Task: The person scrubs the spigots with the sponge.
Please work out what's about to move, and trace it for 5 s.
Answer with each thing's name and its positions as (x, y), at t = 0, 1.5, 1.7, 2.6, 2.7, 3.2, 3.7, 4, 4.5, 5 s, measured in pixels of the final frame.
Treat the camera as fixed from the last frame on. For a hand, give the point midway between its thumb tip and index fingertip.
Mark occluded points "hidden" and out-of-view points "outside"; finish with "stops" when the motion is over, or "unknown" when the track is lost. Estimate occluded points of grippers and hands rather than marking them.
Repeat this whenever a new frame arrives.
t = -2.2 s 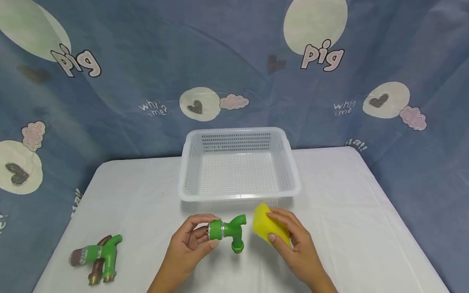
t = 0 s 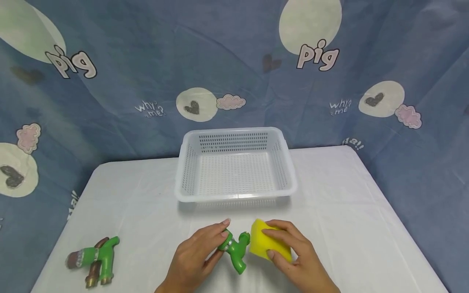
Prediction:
green spigot: (236, 251) hidden (235, 245) (231, 241) (228, 240) (225, 236) (226, 236) (225, 235) (232, 248) (242, 262)
yellow sponge: (270, 242) (249, 246) (257, 254) (270, 240) (270, 238) (259, 240) (257, 244) (258, 242) (273, 234) (262, 239)
left hand: (219, 239) (225, 242) (225, 242) (214, 235) (213, 234) (213, 234) (215, 233) (213, 233) (215, 239) (228, 249)
right hand: (256, 241) (236, 250) (244, 256) (258, 244) (260, 241) (251, 240) (251, 243) (248, 242) (261, 234) (248, 239)

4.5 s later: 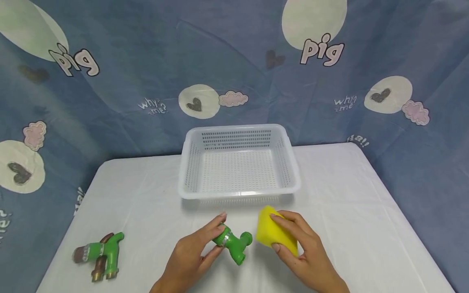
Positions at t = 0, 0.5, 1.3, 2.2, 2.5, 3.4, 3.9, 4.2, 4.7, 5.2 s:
green spigot: (234, 245) (244, 259) (239, 256) (219, 230) (221, 224) (222, 231) (230, 230) (227, 227) (227, 232) (230, 233)
yellow sponge: (276, 231) (264, 236) (269, 226) (271, 231) (268, 230) (244, 249) (269, 235) (246, 254) (253, 248) (260, 252)
left hand: (217, 236) (230, 246) (223, 244) (208, 229) (210, 230) (213, 236) (214, 234) (216, 234) (217, 238) (214, 235)
right hand: (263, 231) (250, 236) (256, 227) (260, 231) (258, 233) (232, 250) (254, 237) (234, 255) (243, 249) (251, 255)

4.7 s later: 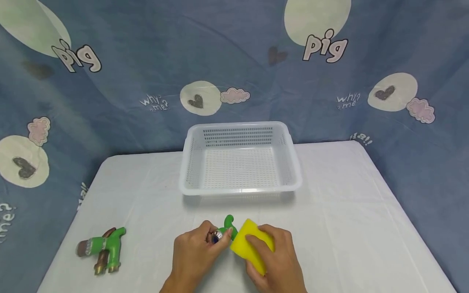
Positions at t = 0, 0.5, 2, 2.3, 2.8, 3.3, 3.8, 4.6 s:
green spigot: (227, 228) (230, 229) (230, 230) (234, 233) (228, 228) (228, 230) (219, 221) (247, 159)
yellow sponge: (252, 244) (259, 248) (261, 251) (269, 230) (257, 253) (255, 238) (246, 252) (287, 243)
left hand: (217, 234) (214, 231) (213, 228) (214, 229) (210, 224) (212, 225) (203, 218) (231, 156)
right hand: (242, 245) (250, 251) (248, 246) (258, 225) (245, 244) (243, 236) (235, 251) (276, 239)

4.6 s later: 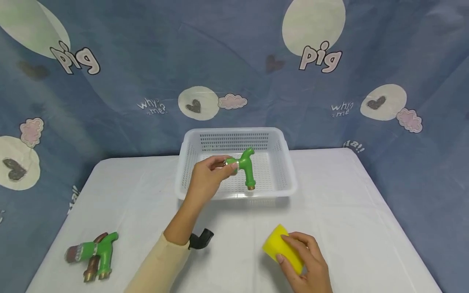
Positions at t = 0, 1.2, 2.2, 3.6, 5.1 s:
green spigot: (244, 164) (267, 179) stops
green spigot with brown handle: (101, 249) (101, 249) (101, 249) (106, 248) (213, 255)
yellow sponge: (282, 249) (282, 256) (272, 256) (261, 255) (234, 255)
left hand: (228, 161) (250, 179) (247, 168) (90, 252) (210, 252)
right hand: (272, 245) (271, 254) (262, 254) (250, 254) (220, 259)

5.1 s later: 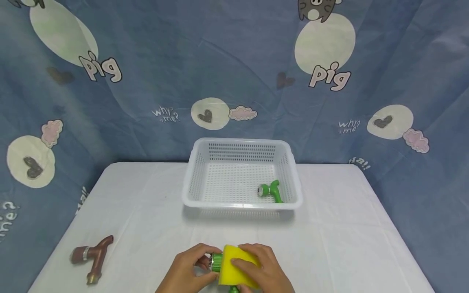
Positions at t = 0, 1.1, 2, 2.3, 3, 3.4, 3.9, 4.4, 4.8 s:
green spigot with brown handle: (219, 264) (237, 261) (227, 260) (227, 260) (231, 259) (227, 257) (230, 257) (231, 258) (234, 254)
yellow sponge: (239, 266) (261, 251) (246, 265) (247, 266) (255, 253) (246, 265) (252, 259) stops
left hand: (215, 262) (224, 259) (223, 258) (224, 258) (225, 258) (225, 257) (224, 255) stops
right hand: (225, 269) (248, 251) (236, 268) (236, 268) (243, 254) (238, 265) (243, 260) stops

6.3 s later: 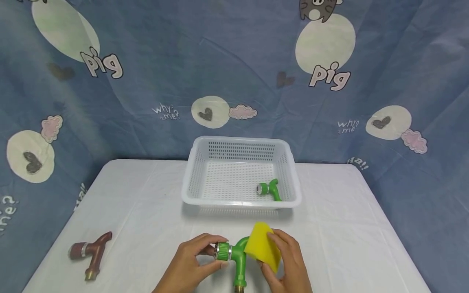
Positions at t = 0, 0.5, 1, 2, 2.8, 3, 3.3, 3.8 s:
green spigot with brown handle: (236, 253) (228, 250) (233, 248) (236, 255) (234, 253) (235, 253) (225, 253) (236, 253)
yellow sponge: (263, 246) (248, 264) (253, 254) (261, 248) (257, 249) (259, 247) (246, 260) (263, 246)
right hand: (256, 247) (242, 266) (248, 255) (250, 251) (248, 250) (248, 251) (235, 260) (251, 247)

